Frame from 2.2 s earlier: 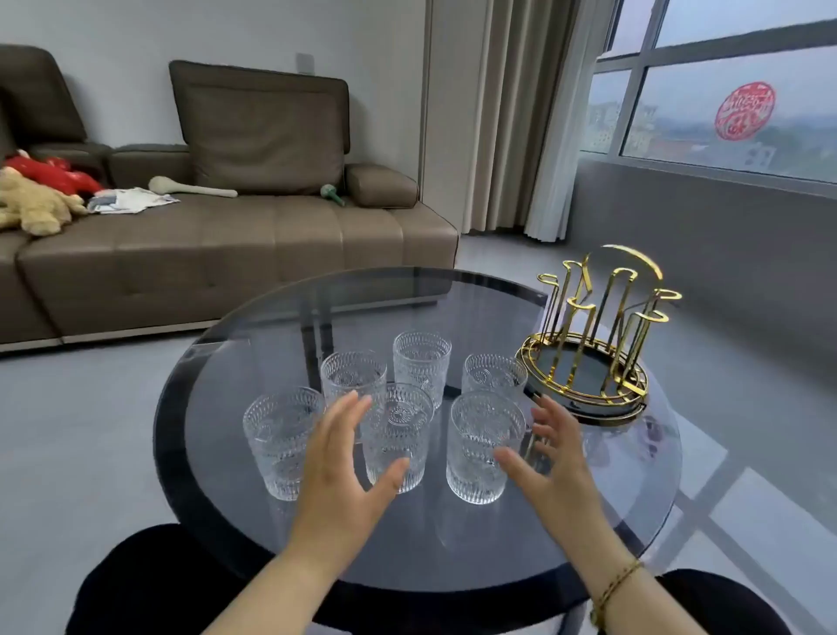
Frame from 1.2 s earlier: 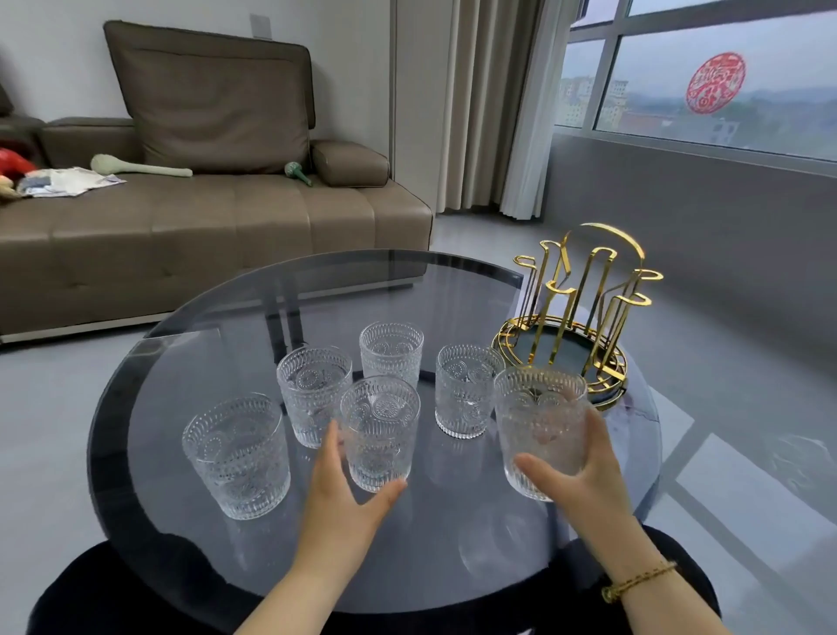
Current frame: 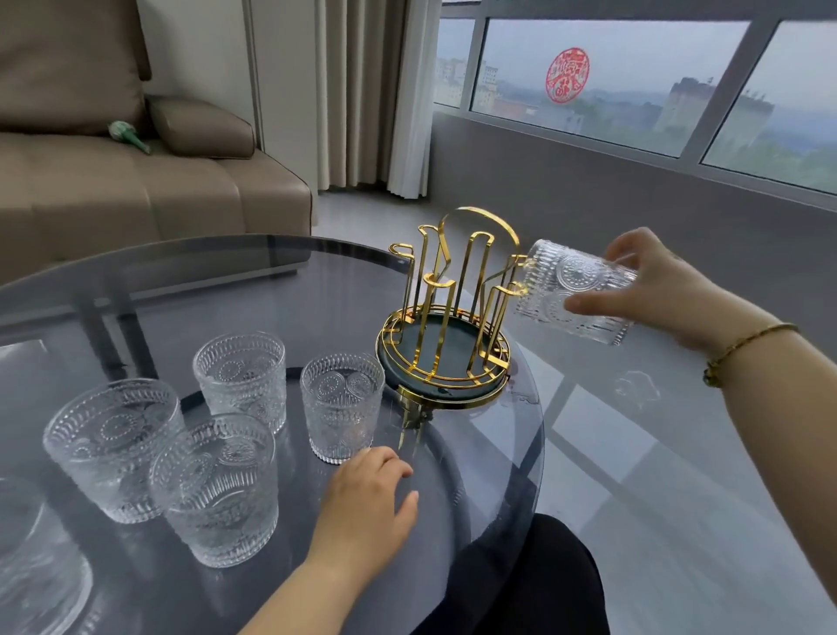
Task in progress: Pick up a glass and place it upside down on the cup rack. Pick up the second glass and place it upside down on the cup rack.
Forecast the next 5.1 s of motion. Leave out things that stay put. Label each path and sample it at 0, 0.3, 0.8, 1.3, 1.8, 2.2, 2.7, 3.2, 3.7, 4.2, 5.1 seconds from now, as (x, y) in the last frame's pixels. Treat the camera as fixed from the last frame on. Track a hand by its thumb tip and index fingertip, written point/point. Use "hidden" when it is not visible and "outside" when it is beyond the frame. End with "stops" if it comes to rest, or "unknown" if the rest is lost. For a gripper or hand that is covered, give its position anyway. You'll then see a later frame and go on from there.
clear ribbed glass tumbler: (577, 292) (532, 285) (496, 306) (494, 321) (502, 325) stops
clear ribbed glass tumbler: (341, 407) (341, 407) (341, 407) (341, 407) (341, 407) (341, 407) (341, 407) (342, 410) (341, 407) (417, 367) (607, 203)
left hand: (419, 473)/(416, 448) (419, 471)/(419, 450) (420, 474)/(420, 452) (421, 475)/(421, 453) (420, 476)/(419, 456) (420, 471)/(419, 448) (344, 604)/(345, 564) (234, 572)/(160, 520) (234, 567)/(149, 507) (309, 561)/(285, 509) (453, 298)/(453, 256)
right hand: (564, 300)/(596, 255) (522, 307)/(522, 239) (483, 318)/(501, 248) (467, 310)/(482, 256) (470, 308)/(480, 267) (479, 309)/(492, 261) (376, 438)/(405, 359) (306, 447)/(370, 363) (309, 442)/(359, 378) (386, 408)/(431, 327) (596, 200)/(636, 167)

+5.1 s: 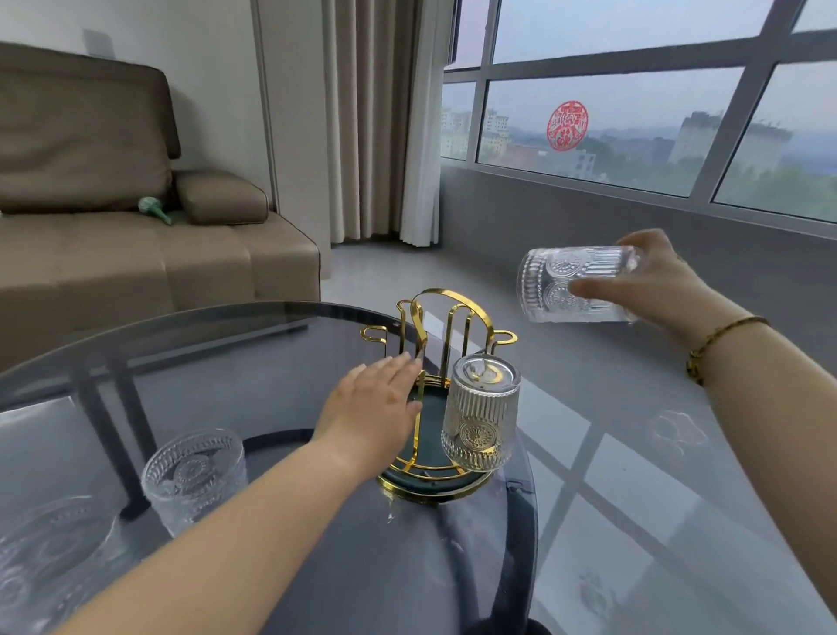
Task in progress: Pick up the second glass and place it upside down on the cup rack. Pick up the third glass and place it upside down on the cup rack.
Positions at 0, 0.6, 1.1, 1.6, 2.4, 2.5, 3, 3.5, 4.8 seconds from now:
clear ribbed glass tumbler: (578, 284) (525, 318) (499, 346) (500, 349) (507, 344) stops
clear ribbed glass tumbler: (152, 627) (152, 627) (152, 627) (152, 627) (152, 627) (152, 627) (152, 627) (156, 630) (559, 281)
left hand: (421, 388)/(422, 341) (416, 393)/(422, 340) (418, 392)/(424, 338) (421, 402)/(424, 339) (411, 500)/(414, 440) (365, 608)/(383, 575) outside outside (387, 498)/(378, 441)
right hand: (566, 281)/(609, 243) (505, 321)/(513, 263) (484, 356)/(480, 310) (486, 357)/(481, 314) (499, 370)/(498, 330) (437, 445)/(431, 406) outside/(223, 553) outside/(174, 568) (537, 304)/(550, 235)

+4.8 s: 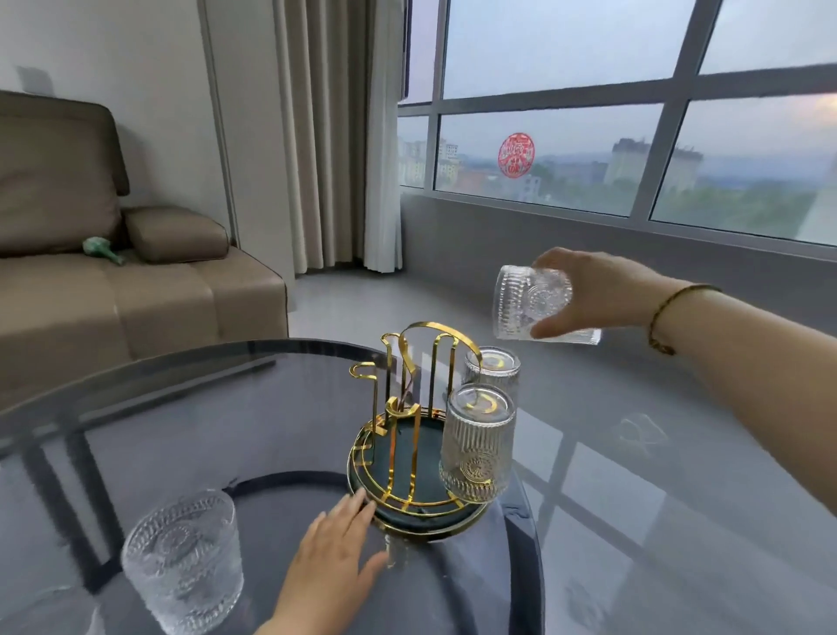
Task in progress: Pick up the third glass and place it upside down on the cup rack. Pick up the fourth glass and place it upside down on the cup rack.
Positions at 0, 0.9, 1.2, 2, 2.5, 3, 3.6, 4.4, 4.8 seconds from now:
clear ribbed glass tumbler: (543, 305) (451, 334) (445, 343) (442, 356) stops
clear ribbed glass tumbler: (186, 562) (186, 562) (186, 562) (186, 562) (186, 562) (186, 562) (196, 553) (286, 409) (369, 288)
left hand: (390, 535)/(375, 475) (385, 498)/(386, 458) (383, 480)/(390, 485) (388, 486)/(393, 514) (388, 497)/(384, 455) outside outside outside/(297, 602) (372, 526)/(363, 470)
right hand: (524, 328)/(529, 262) (445, 351)/(432, 311) (443, 356)/(433, 317) (419, 346)/(419, 319) (439, 325)/(443, 300) (346, 456)/(339, 426) (171, 623)/(215, 512) (279, 457)/(318, 377) (373, 305)/(400, 244)

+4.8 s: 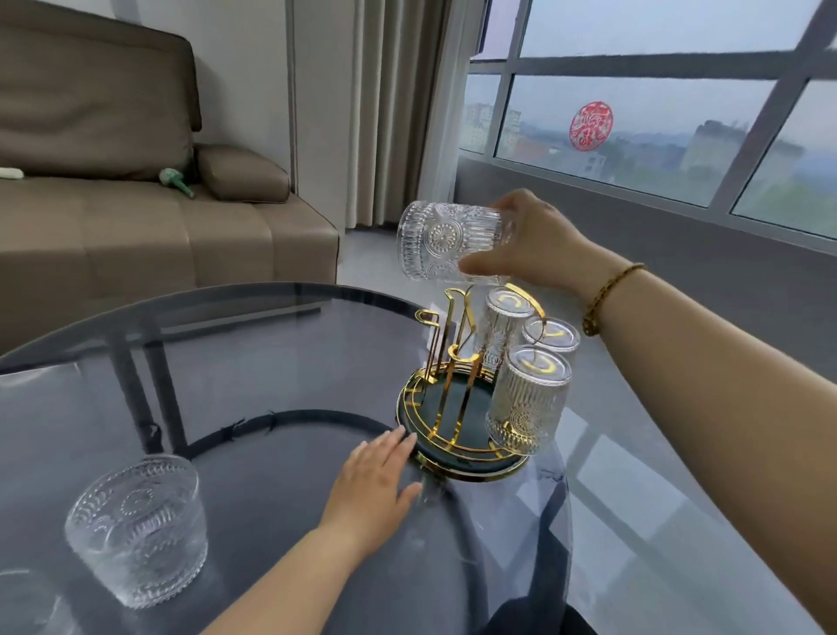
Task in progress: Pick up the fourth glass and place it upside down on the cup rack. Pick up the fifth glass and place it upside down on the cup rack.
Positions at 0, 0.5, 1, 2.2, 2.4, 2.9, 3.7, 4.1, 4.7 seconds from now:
clear ribbed glass tumbler: (454, 242) (464, 249) (448, 288) (450, 316) stops
clear ribbed glass tumbler: (140, 530) (140, 530) (140, 530) (140, 530) (140, 530) (140, 530) (166, 512) (265, 454) (474, 330)
left hand: (420, 467)/(415, 417) (429, 448)/(430, 408) (428, 447)/(427, 404) (430, 447)/(429, 403) (413, 475)/(417, 429) outside outside/(204, 602) outside/(228, 619) (384, 495)/(387, 449)
right hand: (455, 260)/(486, 203) (460, 251)/(473, 203) (442, 287)/(449, 247) (427, 287)/(442, 263) (433, 271)/(442, 250) (247, 464)/(261, 420) (116, 584)/(167, 485) (236, 500)/(275, 417) (468, 370)/(482, 289)

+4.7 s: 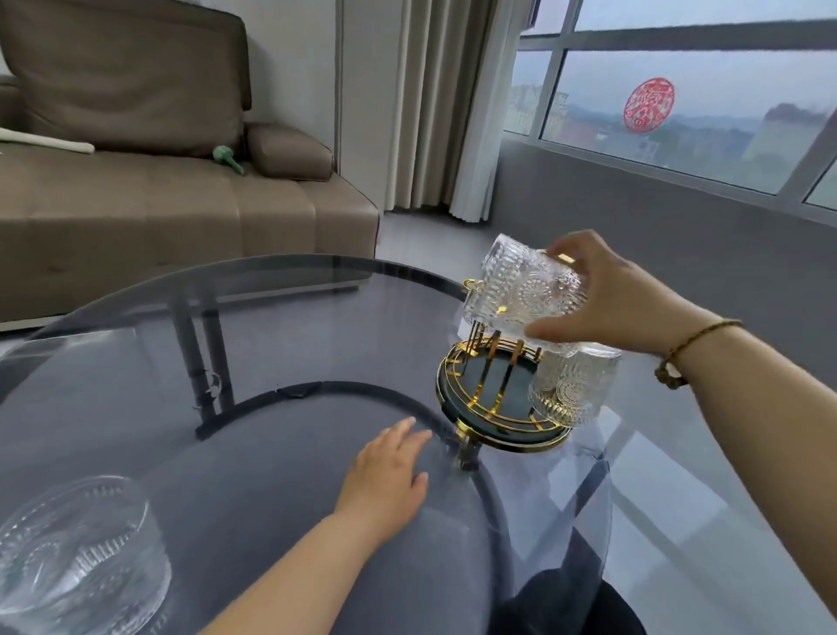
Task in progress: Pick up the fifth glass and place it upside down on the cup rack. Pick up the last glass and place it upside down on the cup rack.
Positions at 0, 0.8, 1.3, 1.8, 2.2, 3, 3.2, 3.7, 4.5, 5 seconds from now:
clear ribbed glass tumbler: (526, 296) (479, 275) (468, 310) stops
clear ribbed glass tumbler: (82, 560) (82, 560) (82, 560) (82, 560) (82, 560) (82, 560) (82, 560) (132, 534) (329, 407) (505, 327)
left hand: (425, 456)/(428, 413) (483, 443)/(486, 396) (483, 446)/(485, 397) (483, 446)/(485, 399) (482, 450)/(484, 401) (385, 576)/(389, 529) (286, 584)/(308, 549) (112, 610)/outside (341, 442)/(273, 338) (379, 433)/(367, 404)
right hand: (521, 332)/(537, 255) (483, 291)/(484, 231) (467, 323)/(450, 261) (462, 323)/(446, 266) (459, 322)/(444, 259) (394, 367)/(385, 303) (310, 446)/(309, 374) outside/(129, 516) (306, 477)/(340, 393) (513, 375)/(529, 288)

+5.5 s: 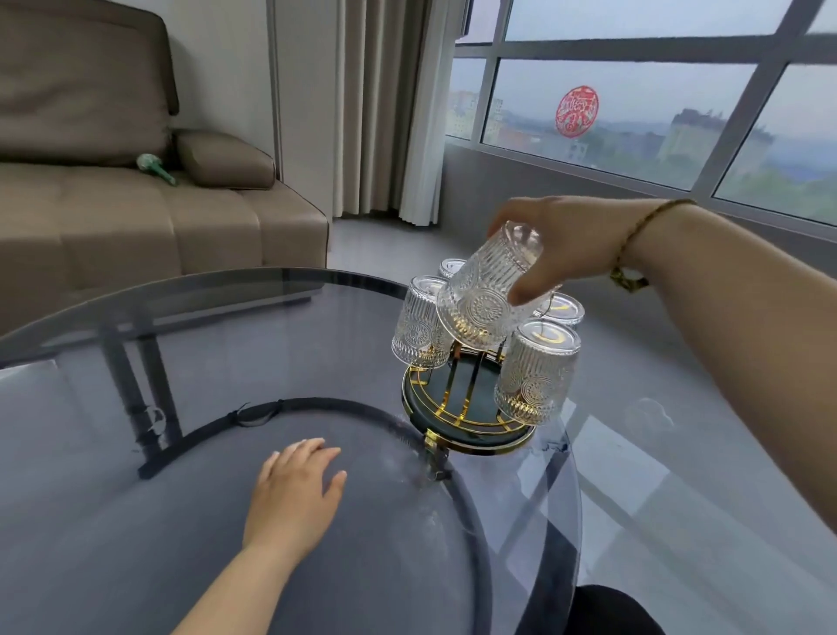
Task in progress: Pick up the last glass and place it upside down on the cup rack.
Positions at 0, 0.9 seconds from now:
clear ribbed glass tumbler: (493, 287) (460, 359)
right hand: (500, 300)/(478, 233) (450, 362)/(446, 299)

